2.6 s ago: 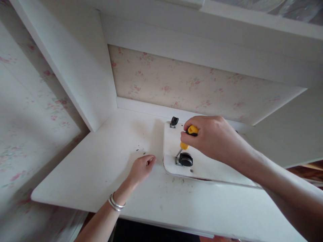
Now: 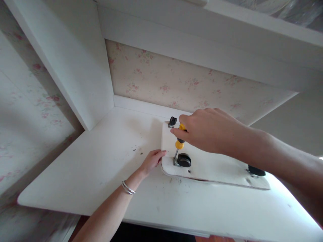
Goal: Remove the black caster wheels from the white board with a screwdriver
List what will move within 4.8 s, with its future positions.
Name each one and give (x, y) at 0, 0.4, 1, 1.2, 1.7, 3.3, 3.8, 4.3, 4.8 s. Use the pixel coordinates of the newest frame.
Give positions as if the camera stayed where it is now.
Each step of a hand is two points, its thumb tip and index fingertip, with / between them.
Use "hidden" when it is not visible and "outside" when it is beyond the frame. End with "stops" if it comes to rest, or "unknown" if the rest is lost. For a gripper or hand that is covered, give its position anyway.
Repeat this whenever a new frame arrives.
right hand: (175, 129)/(188, 131) (172, 127)/(188, 131) (172, 135)/(182, 132) (177, 130)/(185, 129) (174, 134)/(183, 133) unknown

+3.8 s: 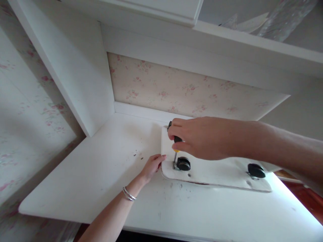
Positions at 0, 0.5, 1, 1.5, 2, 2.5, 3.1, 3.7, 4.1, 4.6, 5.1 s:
yellow and black screwdriver: (177, 145) (174, 145) (180, 145) (180, 143) (184, 141) (183, 142) (183, 142) (182, 144) (183, 145) (189, 147) (203, 150)
left hand: (167, 156)/(161, 164) (167, 156)/(162, 164) (167, 155)/(162, 164) (160, 148)/(160, 146) (190, 150)/(182, 142) (189, 149)/(181, 143) (193, 153)/(185, 143) (192, 155)/(184, 146) (192, 154)/(184, 145) (191, 157)/(184, 151) (169, 157)/(168, 154)
right hand: (181, 144)/(176, 143) (168, 139)/(171, 139) (169, 130)/(174, 133) (184, 137)/(173, 134) (181, 135)/(180, 130) (184, 136)/(182, 132) (183, 140)/(187, 134) (182, 141)/(180, 133) (182, 140)/(181, 132) (191, 143)/(193, 137) (210, 147)/(205, 139)

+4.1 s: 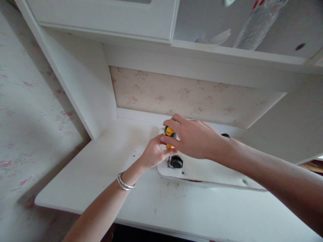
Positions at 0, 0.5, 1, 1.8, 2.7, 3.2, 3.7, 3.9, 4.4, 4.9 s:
yellow and black screwdriver: (170, 141) (175, 143) (184, 145) (181, 179) (175, 185) (198, 185) (220, 186) (213, 179) (198, 161) (219, 167)
small dark screw: hidden hidden (168, 159) (151, 161) (148, 169) (150, 164) (151, 161) stops
left hand: (179, 149)/(173, 143) (179, 153)/(173, 147) (160, 153)/(160, 151) (149, 167)/(152, 162) (145, 171)/(149, 168) (143, 160)/(146, 160) (143, 161)/(146, 158) (146, 165)/(149, 163) (156, 175)/(158, 175) (158, 180)/(159, 179)
right hand: (165, 136)/(167, 130) (174, 139)/(177, 134) (189, 141)/(187, 135) (190, 192)/(192, 182) (185, 199)/(184, 188) unknown

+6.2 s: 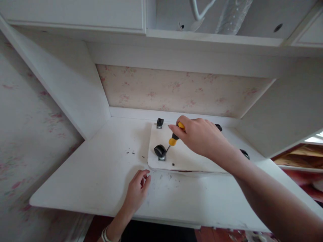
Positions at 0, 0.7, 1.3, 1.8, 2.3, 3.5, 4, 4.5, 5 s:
right hand: (172, 125)/(181, 129) (166, 128)/(189, 129) unknown

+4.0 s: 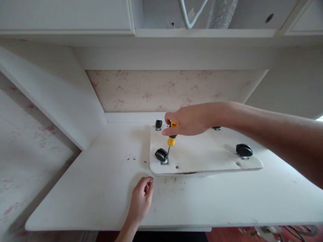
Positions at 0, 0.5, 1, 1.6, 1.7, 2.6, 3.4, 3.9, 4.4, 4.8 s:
yellow and black screwdriver: (172, 138) (172, 138) (173, 137) (173, 138) (172, 138) (176, 139) (177, 140) (176, 140) (178, 142) (180, 142)
left hand: (153, 182)/(154, 181) (153, 183)/(155, 182) (153, 183)/(155, 183) (165, 180)/(172, 170) (165, 177)/(172, 168) (172, 178)/(168, 166) (171, 177)/(168, 164) (170, 176)/(169, 164) (169, 176)/(169, 163) (169, 175)/(169, 161)
right hand: (168, 132)/(171, 127) (164, 130)/(170, 128) (164, 126)/(168, 127) (170, 130)/(170, 130) (169, 133)/(169, 132) (169, 127)/(166, 123) (174, 133)/(170, 127) (172, 130)/(169, 125) (178, 133)/(169, 128) (180, 132)/(170, 125)

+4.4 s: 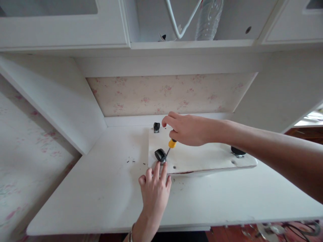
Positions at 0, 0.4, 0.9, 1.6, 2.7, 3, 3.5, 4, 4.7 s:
yellow and black screwdriver: (173, 142) (174, 141) (174, 141) (181, 143) (191, 141) (192, 144) (190, 146) (190, 147) (193, 151)
black caster wheel: (160, 155) (161, 154) (161, 154) (162, 153) (161, 153) (160, 153) (160, 152) (160, 151) (160, 147)
left hand: (167, 175)/(166, 163) (166, 174)/(166, 161) (166, 174)/(166, 161) (166, 175)/(165, 160) (167, 175)/(165, 160) (167, 175)/(164, 160) (168, 174)/(162, 160) (158, 160)/(159, 160) (160, 153)/(160, 156)
right hand: (171, 133)/(164, 129) (173, 132)/(165, 126) (176, 136)/(165, 130) (181, 136)/(175, 130) (200, 139)/(192, 134) (199, 141)/(195, 139) (198, 143)/(193, 140) (198, 145)/(194, 142) (201, 149)/(197, 147)

